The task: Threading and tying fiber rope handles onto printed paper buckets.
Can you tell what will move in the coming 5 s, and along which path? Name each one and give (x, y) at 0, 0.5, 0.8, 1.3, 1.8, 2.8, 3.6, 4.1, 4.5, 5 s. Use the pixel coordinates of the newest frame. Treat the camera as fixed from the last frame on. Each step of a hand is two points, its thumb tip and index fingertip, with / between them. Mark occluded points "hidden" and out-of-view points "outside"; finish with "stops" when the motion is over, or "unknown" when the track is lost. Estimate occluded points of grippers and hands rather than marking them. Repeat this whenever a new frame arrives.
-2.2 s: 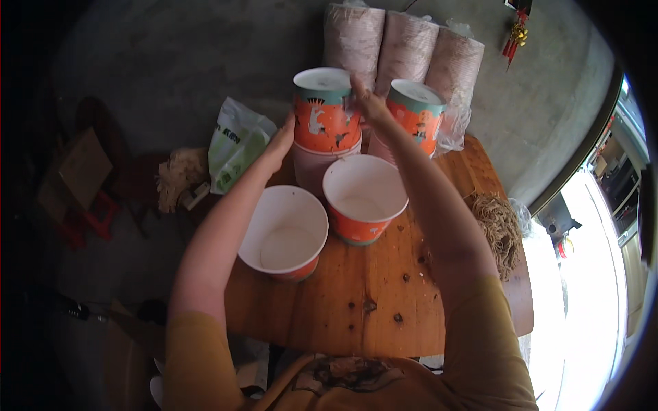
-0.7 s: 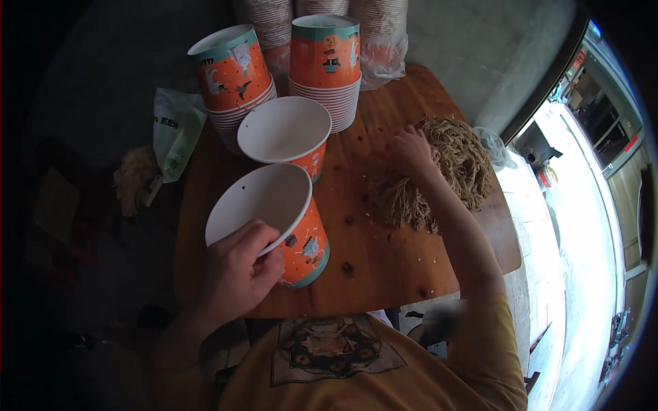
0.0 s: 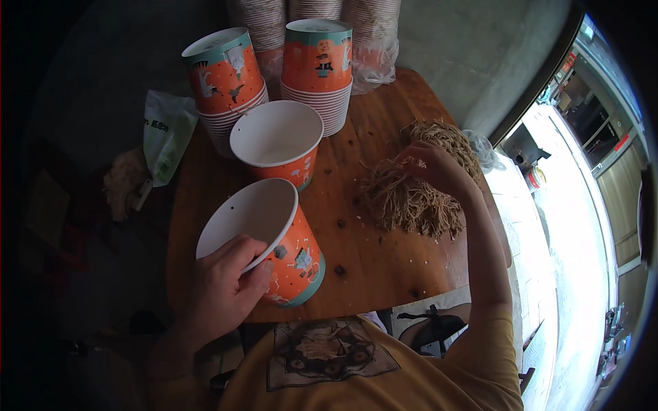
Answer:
orange printed paper bucket: (263, 240) (262, 242) (262, 239) (258, 238) (252, 237) (247, 238) (246, 238) (247, 239) (247, 250) (280, 243)
fiber rope strand: (403, 167) (397, 171) (395, 166) (299, 236) (299, 238) (279, 235) (316, 241) (313, 233) (326, 244) (332, 243)
left hand: (266, 266)/(264, 259) (268, 265)/(265, 258) (263, 258)/(260, 250) (276, 248)/(279, 206) (262, 252)/(261, 203) (265, 243)/(261, 236) (269, 252)/(269, 222) (275, 245)/(285, 237) (286, 244)/(287, 242) (312, 235)/(320, 233)
right hand: (407, 165)/(402, 160) (404, 173)/(406, 170) (392, 164)/(393, 167) (304, 236)/(303, 233) (302, 241)/(304, 239) (284, 241)/(285, 238) (286, 242)/(293, 240) (294, 243)/(304, 238) (309, 253)/(315, 240) (332, 250)/(330, 236)

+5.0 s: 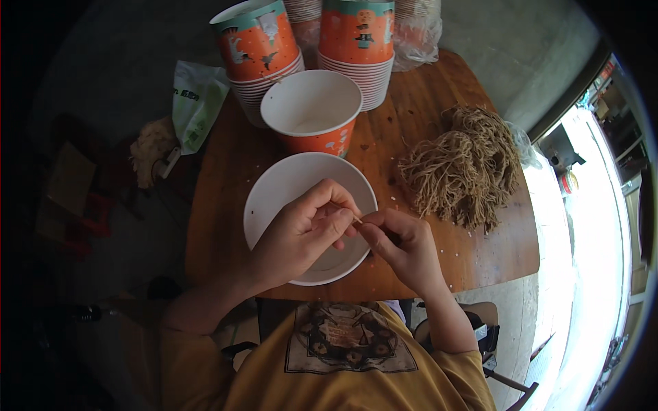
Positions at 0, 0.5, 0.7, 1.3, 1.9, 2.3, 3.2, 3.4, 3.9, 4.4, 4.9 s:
orange printed paper bucket: (309, 218) (333, 210) stops
fiber rope strand: (365, 223) (380, 223) (368, 220) (379, 216) (384, 205) (394, 201) (393, 209) (389, 215) (390, 221) stops
left hand: (345, 213)/(354, 211) (372, 219)/(374, 217) (355, 190)/(362, 190) (372, 213)/(374, 216) (389, 225)/(394, 226) (392, 220)/(396, 228) (385, 227)/(390, 221) (382, 227)/(385, 221) (386, 231)/(386, 215) (381, 225)/(388, 203) (373, 223)/(377, 215)
right hand: (364, 230)/(364, 215) (368, 230)/(363, 230) (367, 228)/(361, 232) (370, 231)/(371, 228) (376, 179)/(372, 174) (402, 180)/(400, 174) (400, 234)/(403, 216) (397, 224)/(399, 209) (397, 230)/(403, 219) (392, 227)/(399, 219) (392, 228)/(400, 220)

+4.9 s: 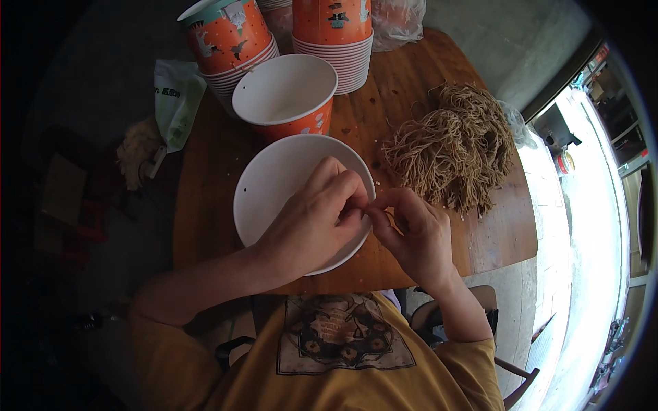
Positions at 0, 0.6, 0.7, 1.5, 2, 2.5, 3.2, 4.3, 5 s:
orange printed paper bucket: (302, 203) (302, 203) (302, 203) (302, 203) (302, 203) (302, 203) (302, 203) (321, 193) (326, 185)
fiber rope strand: (368, 209) (371, 210) (371, 210) (373, 203) (376, 202) (377, 206) (376, 211) (404, 224) (349, 274)
left hand: (352, 212)/(355, 203) (360, 213)/(359, 203) (363, 213)/(360, 200) (372, 204)/(365, 183) (367, 206)/(364, 182) (367, 207)/(362, 183) (359, 213)/(362, 202) (361, 259)/(356, 224) (331, 255)/(346, 234)
right hand: (373, 215)/(381, 207) (371, 219)/(382, 211) (372, 218)/(383, 211) (384, 226)/(384, 199) (383, 200)/(379, 204) (382, 209)/(385, 205) (387, 205)/(382, 210) (418, 232)/(418, 219) (364, 276)/(362, 265)

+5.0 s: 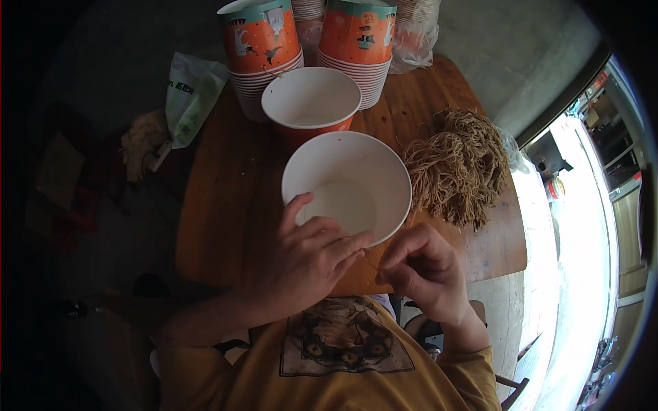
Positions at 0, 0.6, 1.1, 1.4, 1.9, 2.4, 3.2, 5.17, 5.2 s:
orange printed paper bucket: (347, 189) (305, 200) (303, 199) (317, 196) (319, 187) (326, 187) (348, 193) stops
fiber rope strand: (373, 266) (374, 182) (375, 197) (343, 188) (332, 180) (332, 178) (365, 185) (354, 182) (354, 182)
left hand: (348, 253)/(365, 234) (259, 167)/(265, 169) (262, 169)/(278, 166) (333, 244)/(343, 212) (336, 231)/(349, 201) (340, 232)/(354, 202) (353, 183)/(354, 192) (388, 209)/(394, 206) (390, 208)/(397, 204)
right hand: (386, 268)/(385, 258) (493, 214)/(485, 213) (514, 193)/(501, 194) (407, 234)/(401, 236) (361, 227)/(364, 224) (360, 222)/(364, 226) (397, 231)/(401, 222) (384, 204)/(375, 188) (384, 204)/(375, 188)

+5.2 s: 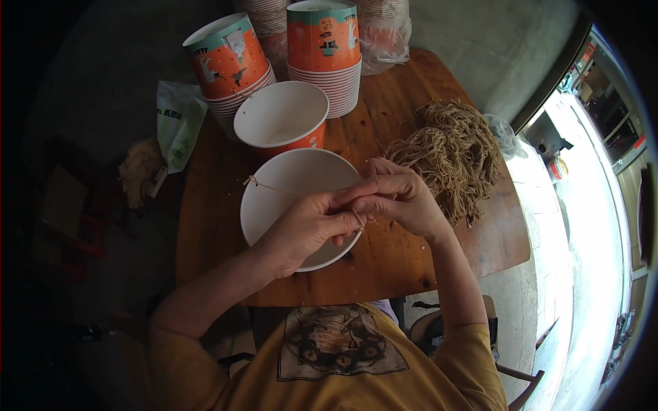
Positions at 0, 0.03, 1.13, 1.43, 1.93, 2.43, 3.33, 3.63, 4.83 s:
fiber rope strand: (324, 194) (324, 194) (333, 184) (339, 181) (342, 180) (347, 182) (301, 204) (304, 205) (309, 204)
left hand: (361, 218)/(369, 213) (363, 217)/(372, 211) (371, 215)/(373, 221) (376, 207)/(375, 217) (378, 210)/(378, 216) (377, 210)/(379, 209) (387, 223)/(386, 198) (383, 226)/(377, 194) (381, 214)/(385, 185)
right hand: (355, 213)/(345, 198) (356, 213)/(345, 198) (370, 194)/(363, 182) (382, 222)/(393, 212) (389, 214)/(396, 207) (381, 233)/(391, 229) (392, 217)/(381, 196) (405, 234)/(406, 224) (399, 217)/(398, 211)

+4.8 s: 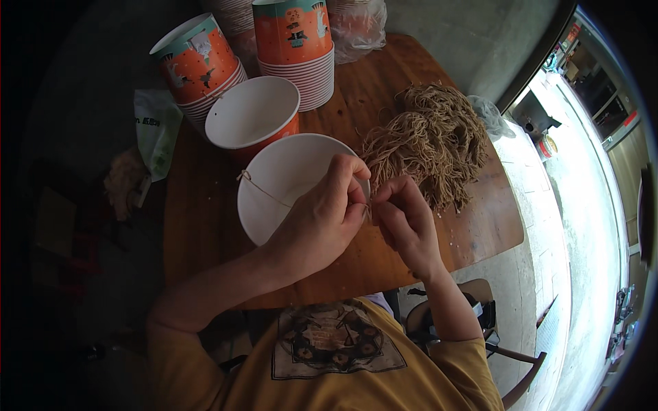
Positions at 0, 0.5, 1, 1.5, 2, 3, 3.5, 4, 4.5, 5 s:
left hand: (361, 208)/(362, 177) (358, 206)/(359, 180) (349, 212)/(346, 201) (357, 210)/(366, 192) (354, 207)/(361, 177) (359, 197)/(352, 172) (356, 201)/(354, 176) (357, 205)/(361, 177) (351, 202)/(352, 179) (357, 205)/(354, 181)
right hand: (381, 209)/(379, 202) (372, 212)/(377, 203) (370, 214)/(377, 210) (367, 214)/(374, 210) (364, 214)/(373, 209) (370, 212)/(375, 200) (375, 207)/(373, 197) (366, 213)/(371, 205) stops

